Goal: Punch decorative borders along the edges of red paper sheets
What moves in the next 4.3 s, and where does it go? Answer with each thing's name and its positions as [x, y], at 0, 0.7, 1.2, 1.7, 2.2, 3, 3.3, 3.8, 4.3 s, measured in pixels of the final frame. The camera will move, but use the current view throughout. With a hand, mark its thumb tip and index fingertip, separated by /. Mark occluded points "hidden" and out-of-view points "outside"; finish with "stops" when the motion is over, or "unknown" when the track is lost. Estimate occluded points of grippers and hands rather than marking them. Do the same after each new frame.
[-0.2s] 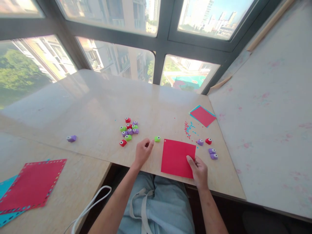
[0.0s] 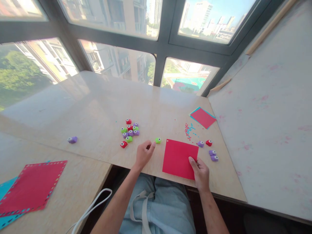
red paper sheet: [180, 159] [177, 154] [176, 153] [176, 154] [177, 154] [176, 154] [177, 154] [177, 154] [179, 153]
green craft punch: [158, 140] [158, 140] [158, 140] [141, 142] [141, 140] [139, 140] stops
purple craft punch: [200, 144] [200, 144] [200, 144] [200, 144] [200, 144] [203, 144] [209, 137] [161, 136] [160, 144]
left hand: [154, 143]/[149, 151] [156, 142]/[156, 137] [158, 143]/[158, 138] [143, 144]/[140, 140] [146, 141]/[144, 132] [200, 144]/[201, 145] [209, 140]/[211, 137] [162, 135]/[159, 134] [161, 146]/[163, 140]
right hand: [190, 159]/[188, 161] [186, 152]/[184, 155] [185, 149]/[186, 157] [186, 151]/[187, 159] [187, 151]/[188, 160] [187, 153]/[185, 157] [187, 153]/[187, 159] [187, 152]/[189, 160] [189, 151]/[188, 155]

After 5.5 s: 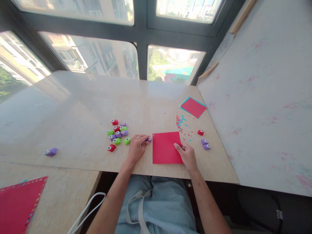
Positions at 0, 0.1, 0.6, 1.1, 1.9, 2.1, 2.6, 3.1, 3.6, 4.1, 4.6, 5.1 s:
right hand: [175, 144]/[174, 148] [175, 144]/[174, 148] [175, 144]/[173, 147] [176, 144]/[174, 148] [175, 143]/[173, 147] [175, 144]/[173, 147] [175, 144]/[173, 147] [172, 143]/[170, 146] [172, 142]/[169, 145] unknown

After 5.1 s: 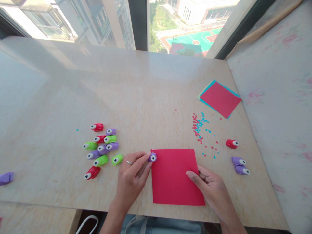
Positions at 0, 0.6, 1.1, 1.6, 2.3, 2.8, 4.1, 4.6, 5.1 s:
left hand: [148, 163]/[151, 155] [146, 161]/[145, 157] [150, 152]/[144, 167] [151, 152]/[145, 168] [154, 154]/[144, 169] [158, 158]/[144, 169] [156, 155]/[149, 168] [157, 156]/[150, 165] [158, 156]/[145, 171]

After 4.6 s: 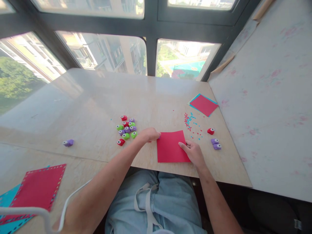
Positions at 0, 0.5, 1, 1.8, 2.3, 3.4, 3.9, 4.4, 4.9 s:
purple craft punch: [159, 135] [160, 136] [159, 137] [159, 135] [159, 135] [128, 144] [129, 144] [130, 142] [127, 140]
left hand: [161, 136]/[156, 139] [161, 133]/[153, 141] [159, 133]/[153, 140] [159, 138]/[156, 136] [157, 138]/[156, 135] [131, 147]/[127, 144] [131, 144]/[131, 147] [131, 144]/[128, 141] [129, 142]/[125, 142]
right hand: [179, 143]/[178, 143] [180, 143]/[179, 144] [182, 143]/[181, 145] [186, 143]/[187, 149] [187, 145]/[187, 150] stops

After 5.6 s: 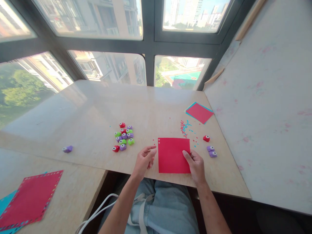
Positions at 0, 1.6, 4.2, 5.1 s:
red paper sheet: [174, 155] [172, 156] [167, 153] [172, 155]
purple craft punch: [213, 154] [213, 154] [195, 136] [142, 148]
left hand: [156, 150]/[156, 148] [161, 144]/[157, 147] [194, 139]/[195, 139] [148, 147]/[147, 144]

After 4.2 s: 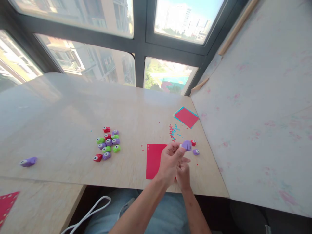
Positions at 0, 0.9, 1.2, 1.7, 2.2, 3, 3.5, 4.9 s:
red paper sheet: [157, 160] [162, 162] [162, 162] [162, 161] [161, 163] [163, 167] [163, 167] [162, 164]
purple craft punch: [186, 146] [131, 158] [136, 156] [141, 156] [141, 157] [145, 156] stops
left hand: [185, 148]/[185, 147] [137, 156]/[135, 151] [140, 154]/[139, 150] [139, 151]/[142, 151] [138, 156]/[138, 151] [144, 156]/[140, 152] [143, 156]/[140, 151] [143, 160]/[143, 153]

